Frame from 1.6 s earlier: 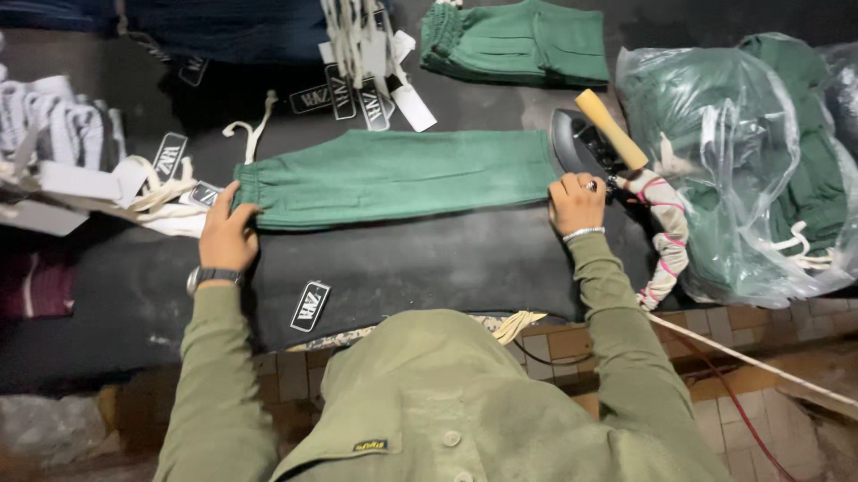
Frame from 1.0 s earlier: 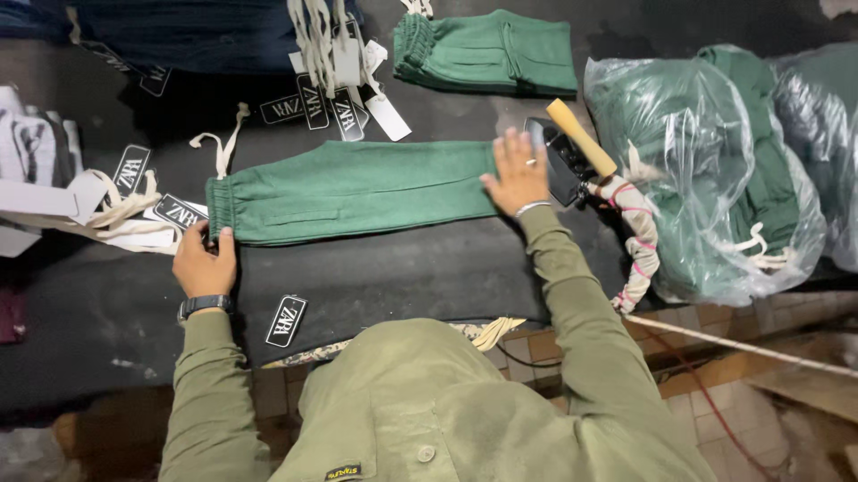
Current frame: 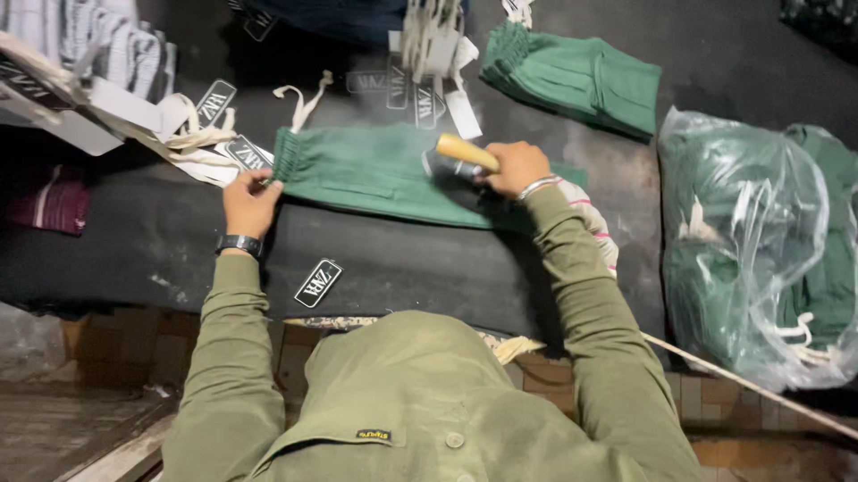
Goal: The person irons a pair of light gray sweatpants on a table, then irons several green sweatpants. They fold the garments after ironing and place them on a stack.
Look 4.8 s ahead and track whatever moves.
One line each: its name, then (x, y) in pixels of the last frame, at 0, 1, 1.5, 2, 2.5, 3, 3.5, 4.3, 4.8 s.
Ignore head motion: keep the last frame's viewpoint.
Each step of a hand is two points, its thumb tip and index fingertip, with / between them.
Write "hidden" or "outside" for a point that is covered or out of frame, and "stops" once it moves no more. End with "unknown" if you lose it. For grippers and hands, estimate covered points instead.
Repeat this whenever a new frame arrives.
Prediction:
green sweatpants: (402, 177) (402, 177) (402, 177) (423, 177) (378, 168) (380, 163) (378, 171) (449, 177) (596, 64)
steam iron with wooden handle: (463, 167) (418, 165) (622, 204) (638, 202) stops
left hand: (281, 180)/(273, 169) (276, 183)/(261, 169) (275, 184)/(263, 177) (333, 192)/(314, 165) (377, 185)/(357, 158) (381, 190)/(381, 171) (374, 201)/(368, 190) (378, 137)/(362, 127) (525, 43)/(505, 32)
right hand: (477, 177)/(490, 163) (432, 177)/(440, 163) (650, 202)/(660, 199) (563, 209)/(585, 214) (444, 224)/(464, 191) (427, 203)/(448, 165) (431, 204)/(449, 174) (577, 197)/(576, 193) (711, 123)/(717, 116)

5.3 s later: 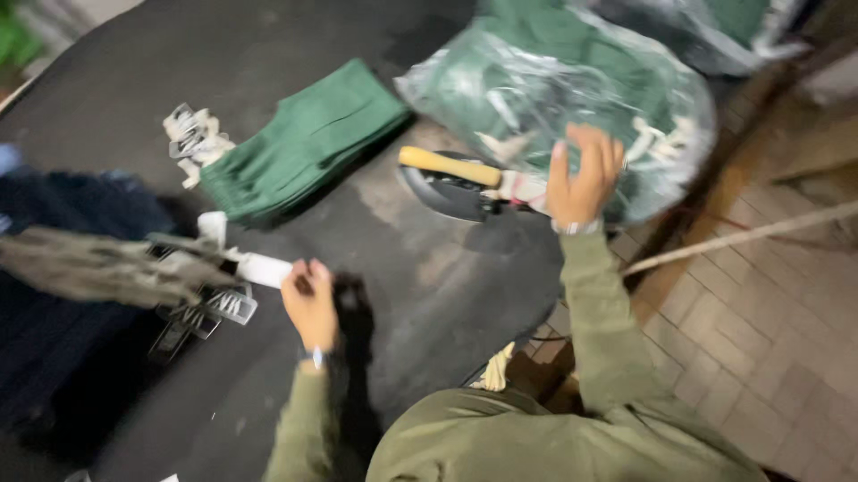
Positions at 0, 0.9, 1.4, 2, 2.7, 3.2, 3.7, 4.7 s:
green sweatpants: hidden (540, 26) (437, 163) (314, 328) (327, 316) stops
left hand: (319, 267)/(303, 263) (332, 386)/(319, 382) (341, 400)/(307, 393) (349, 373)/(330, 364) (349, 381)/(341, 369) (353, 370)/(346, 357) (457, 223)/(451, 201) (456, 203)/(455, 201)
right hand: (558, 148)/(566, 137) (527, 63)/(528, 24) unknown

